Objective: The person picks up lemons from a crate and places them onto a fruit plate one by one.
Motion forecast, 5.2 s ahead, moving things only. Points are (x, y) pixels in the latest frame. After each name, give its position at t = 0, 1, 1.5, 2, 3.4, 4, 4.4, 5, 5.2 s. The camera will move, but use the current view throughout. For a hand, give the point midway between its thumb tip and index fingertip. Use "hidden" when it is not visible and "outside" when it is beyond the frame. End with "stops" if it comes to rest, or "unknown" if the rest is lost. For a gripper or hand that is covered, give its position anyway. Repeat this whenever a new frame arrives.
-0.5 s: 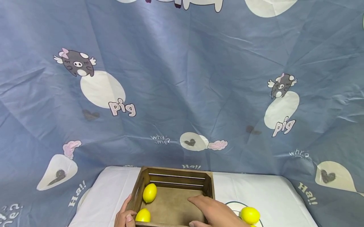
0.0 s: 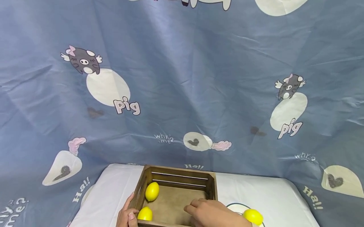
yellow lemon: (152, 192) (152, 192) (152, 192) (152, 192) (153, 193) (156, 203) (159, 207) (160, 205) (160, 203)
right hand: (184, 217) (159, 198) (151, 193) (154, 201) (150, 203) (153, 207) (155, 210) (159, 206) (159, 205)

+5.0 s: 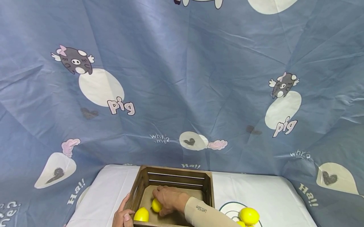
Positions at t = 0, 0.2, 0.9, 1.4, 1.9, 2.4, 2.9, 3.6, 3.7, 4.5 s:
yellow lemon: (157, 205) (157, 204) (157, 200) (155, 197) (154, 183) (156, 175) (167, 161) (184, 159) (188, 160) (219, 189)
right hand: (155, 207) (155, 205) (154, 203) (150, 200) (147, 184) (149, 176) (159, 160) (175, 157) (179, 158) (209, 185)

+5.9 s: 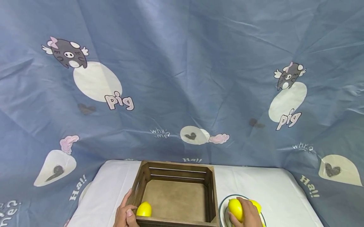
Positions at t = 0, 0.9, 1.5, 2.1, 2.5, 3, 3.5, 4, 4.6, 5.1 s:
yellow lemon: (236, 209) (228, 207) (228, 206) (229, 203) (230, 203) (231, 204) stops
right hand: (229, 205) (222, 205) (222, 204) (224, 203) (225, 203) (227, 204) (229, 195) (221, 187) (194, 195) (179, 194)

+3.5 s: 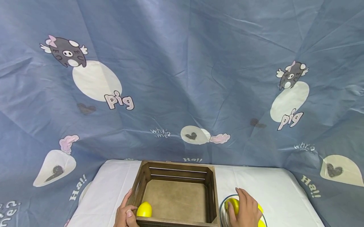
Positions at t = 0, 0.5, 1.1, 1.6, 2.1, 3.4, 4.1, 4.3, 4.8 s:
right hand: (229, 196) (221, 187) (195, 196) (179, 195) (172, 206) (158, 196) (144, 198) (143, 200) (142, 207)

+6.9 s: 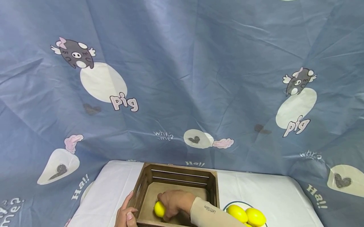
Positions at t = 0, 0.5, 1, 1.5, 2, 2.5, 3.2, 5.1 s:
yellow lemon: (160, 209) (159, 197) (162, 183) (163, 185) (166, 189) (180, 189) (231, 197) (226, 222)
right hand: (160, 212) (156, 200) (156, 186) (156, 188) (160, 191) (174, 191) (223, 195) (222, 224)

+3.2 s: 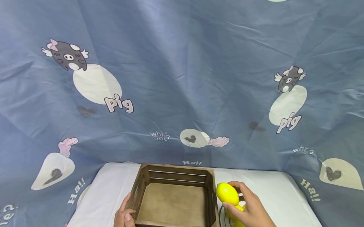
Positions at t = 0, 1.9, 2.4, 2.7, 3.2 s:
yellow lemon: (227, 194) (224, 219) (223, 218) (225, 219) (227, 219)
right hand: (220, 193) (220, 221) (219, 218) (218, 219) (221, 217)

